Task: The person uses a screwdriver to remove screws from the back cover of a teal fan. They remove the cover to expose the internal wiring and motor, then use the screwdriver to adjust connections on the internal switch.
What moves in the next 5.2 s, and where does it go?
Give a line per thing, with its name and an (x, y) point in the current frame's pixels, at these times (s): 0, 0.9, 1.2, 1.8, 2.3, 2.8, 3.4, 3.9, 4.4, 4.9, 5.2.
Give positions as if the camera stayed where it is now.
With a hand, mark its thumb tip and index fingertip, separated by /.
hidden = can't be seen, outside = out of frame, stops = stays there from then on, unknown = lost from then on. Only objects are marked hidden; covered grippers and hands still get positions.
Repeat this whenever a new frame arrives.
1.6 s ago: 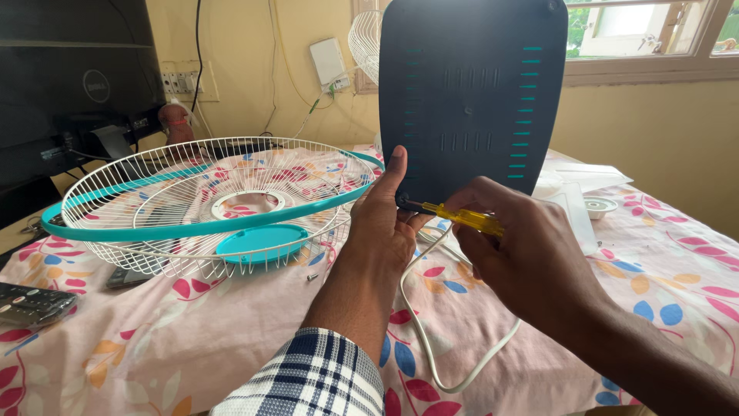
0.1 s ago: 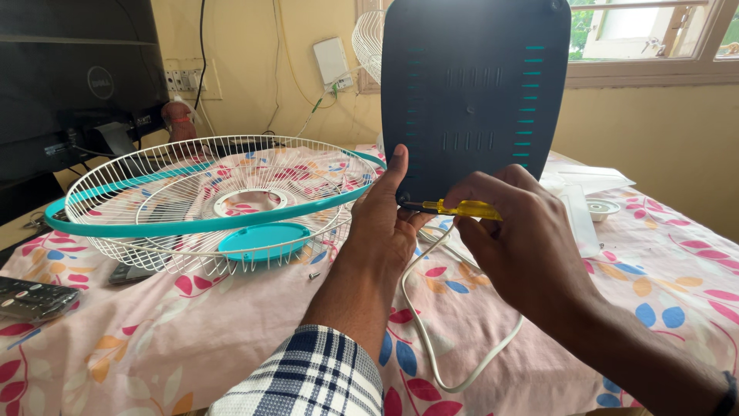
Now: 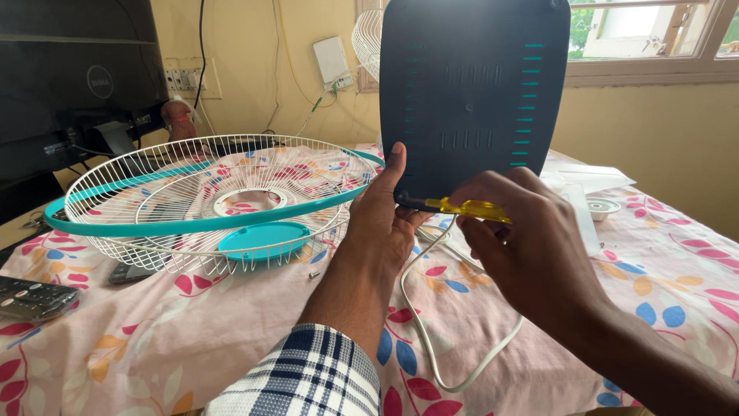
yellow-handled screwdriver: (462, 208) (471, 179) (467, 171) (462, 173) (454, 176) (436, 182) (450, 178) (442, 176) (450, 171) (455, 180) (460, 179)
table fan with dark base cover: (470, 107) (471, 61) (466, 61) (466, 67) (467, 71) (468, 73) (469, 76) stops
black rubber foot: (403, 198) (405, 154) (400, 157) (401, 161) (403, 166) stops
left hand: (398, 147)/(410, 162) (392, 120)/(405, 126) (384, 122)/(403, 130) (384, 125)/(405, 132) (387, 128)/(409, 135) (388, 129)/(406, 136) (389, 131)/(410, 136) (389, 132)/(409, 134) (391, 134)/(407, 140) stops
right hand: (466, 217)/(462, 203) (494, 189)/(487, 176) (492, 181)/(485, 170) (483, 181)/(477, 172) (467, 191)/(467, 165) (448, 206)/(438, 186) (447, 186)/(465, 172) (448, 179)/(452, 173) (466, 180)/(463, 166) (470, 195)/(467, 173) (474, 191)/(471, 172)

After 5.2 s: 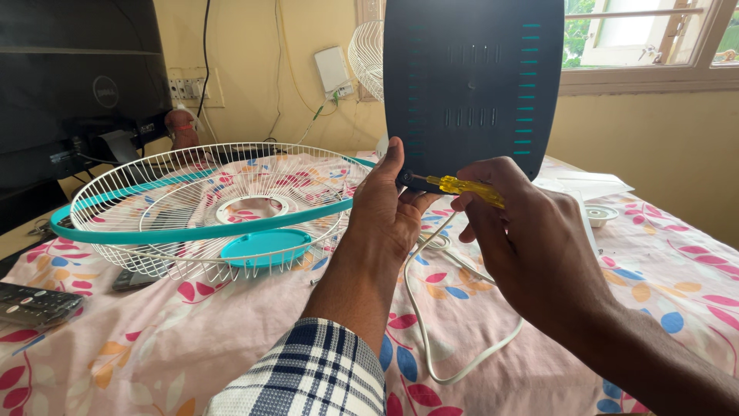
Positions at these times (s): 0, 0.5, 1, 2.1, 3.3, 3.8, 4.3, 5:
left hand: (391, 141)/(412, 148) (406, 163)/(413, 144) (403, 159)/(412, 143) (405, 160)/(413, 141) stops
right hand: (473, 198)/(470, 179) (482, 193)/(477, 178) (482, 192)/(478, 181) (475, 196)/(465, 175) (468, 189)/(493, 158) (466, 195)/(469, 183) (463, 203)/(458, 197) (480, 198)/(471, 180)

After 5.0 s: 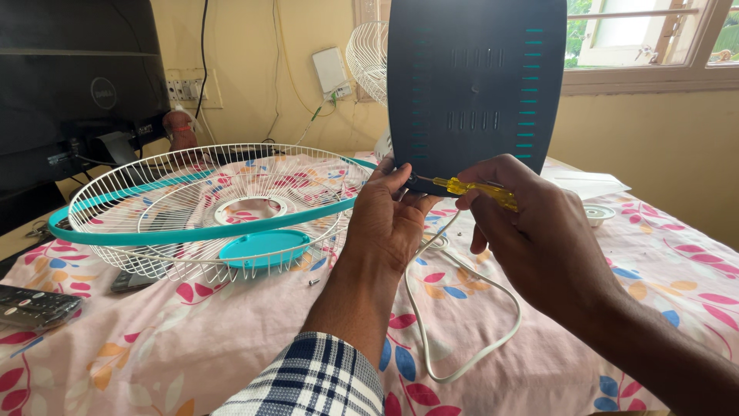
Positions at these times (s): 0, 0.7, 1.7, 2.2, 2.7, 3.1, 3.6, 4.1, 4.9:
yellow-handled screwdriver: (465, 188) (462, 192) (471, 193) (473, 191) (474, 189) (472, 193) (470, 196) (468, 195) (518, 226)
right hand: (479, 199)/(470, 182) (472, 206)/(454, 183) (469, 202)/(480, 191) (470, 197)/(478, 192) (471, 197)/(481, 195) (474, 202)/(478, 185) (464, 202)/(468, 195) (469, 207)/(467, 187) (521, 235)/(522, 216)

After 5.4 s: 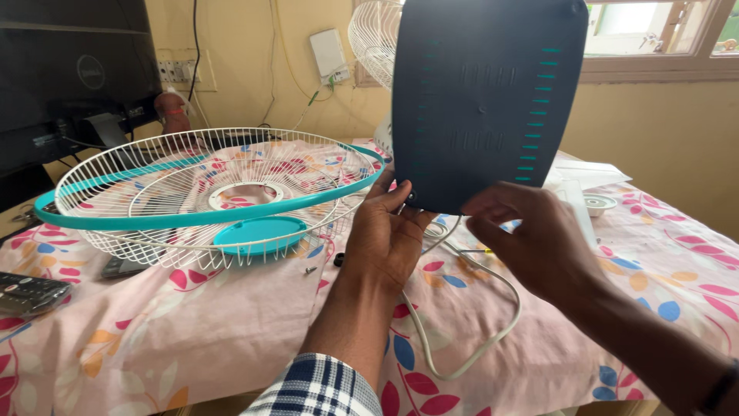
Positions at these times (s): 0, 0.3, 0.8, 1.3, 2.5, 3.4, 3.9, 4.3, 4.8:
table fan with dark base cover: (484, 109) (485, 120) (490, 129) (490, 137) (496, 162) stops
black rubber foot: (412, 196) (416, 205) (412, 213) (438, 219) (462, 213) (449, 219) (444, 222) (414, 250) (366, 263)
small metal screw: (412, 196) hidden hidden hidden (459, 215) (448, 222) (411, 227) hidden hidden
left hand: (407, 184)/(409, 158) (408, 191)/(407, 164) (408, 202)/(409, 174) (406, 206)/(404, 179) (456, 214)/(451, 215) (442, 225)/(444, 221) (407, 229)/(397, 213) (336, 269)/(331, 247) (331, 273)/(334, 256)
right hand: (478, 223)/(476, 214) (416, 215)/(423, 200) (416, 225)/(424, 219) (438, 228)/(442, 214) (463, 216)/(464, 215) (457, 229)/(452, 221) (455, 227)/(444, 213) (416, 255)/(414, 241) (370, 265)/(367, 256)

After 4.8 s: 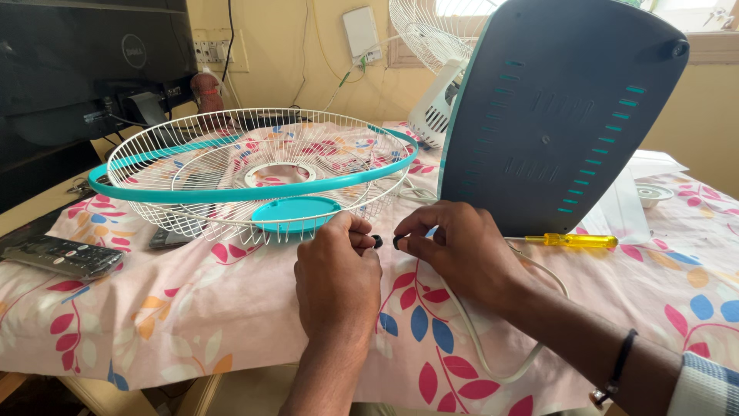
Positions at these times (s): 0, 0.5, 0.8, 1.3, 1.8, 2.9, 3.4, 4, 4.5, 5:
yellow-handled screwdriver: (561, 240) (561, 240) (561, 240) (561, 240) (561, 240) (606, 217) (653, 132) (676, 124) (705, 100) (713, 76)
table fan with dark base cover: (545, 139) (545, 139) (545, 139) (545, 139) (545, 139) (531, 131) (500, 132) (515, 127) (503, 129) (502, 128)
left hand: (363, 250)/(367, 233) (364, 250)/(366, 228) (363, 255)/(366, 232) (366, 253)/(364, 226) (367, 246)/(362, 218) (499, 153)/(472, 145) (465, 156)/(417, 140) (524, 37)/outside (587, 66)/(613, 5) (580, 67)/(595, 6)
right hand: (404, 244)/(401, 234) (419, 247)/(412, 240) (421, 258)/(402, 254) (426, 246)/(413, 241) (438, 223)/(426, 220) (607, 233)/(604, 220) (645, 167)/(628, 159) (660, 171)/(648, 146) (679, 139)/(662, 125) (686, 108)/(671, 92)

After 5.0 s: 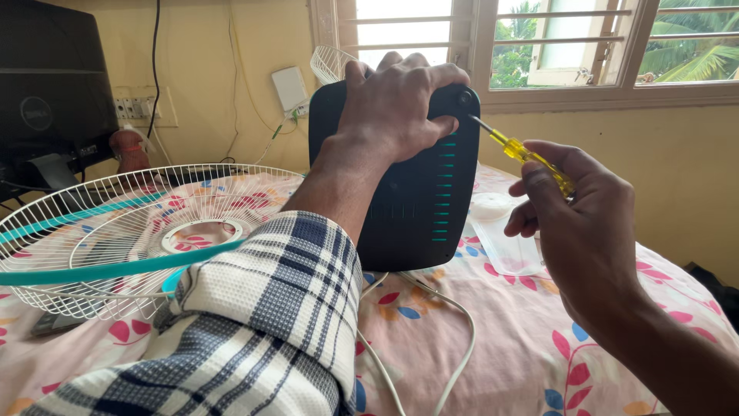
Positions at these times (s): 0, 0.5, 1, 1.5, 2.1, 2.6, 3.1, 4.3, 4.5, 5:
yellow-handled screwdriver: (521, 154) (508, 141) (506, 138) (502, 137) (494, 135) (498, 129) (502, 135) (503, 136) (502, 135) (502, 123)
left hand: (455, 129)/(459, 78) (464, 120)/(465, 78) (464, 111)/(463, 83) (463, 116)/(463, 79) (467, 117)/(462, 81) (467, 114)/(460, 78) (463, 116)/(454, 75) stops
right hand: (529, 167)/(521, 151) (519, 151)/(507, 145) (517, 148)/(504, 142) (512, 143)/(502, 140) (485, 145)/(490, 127) (495, 139)/(494, 105) (504, 144)/(506, 120) (509, 133)/(496, 132) (513, 127)/(496, 138) (510, 124)/(504, 120)

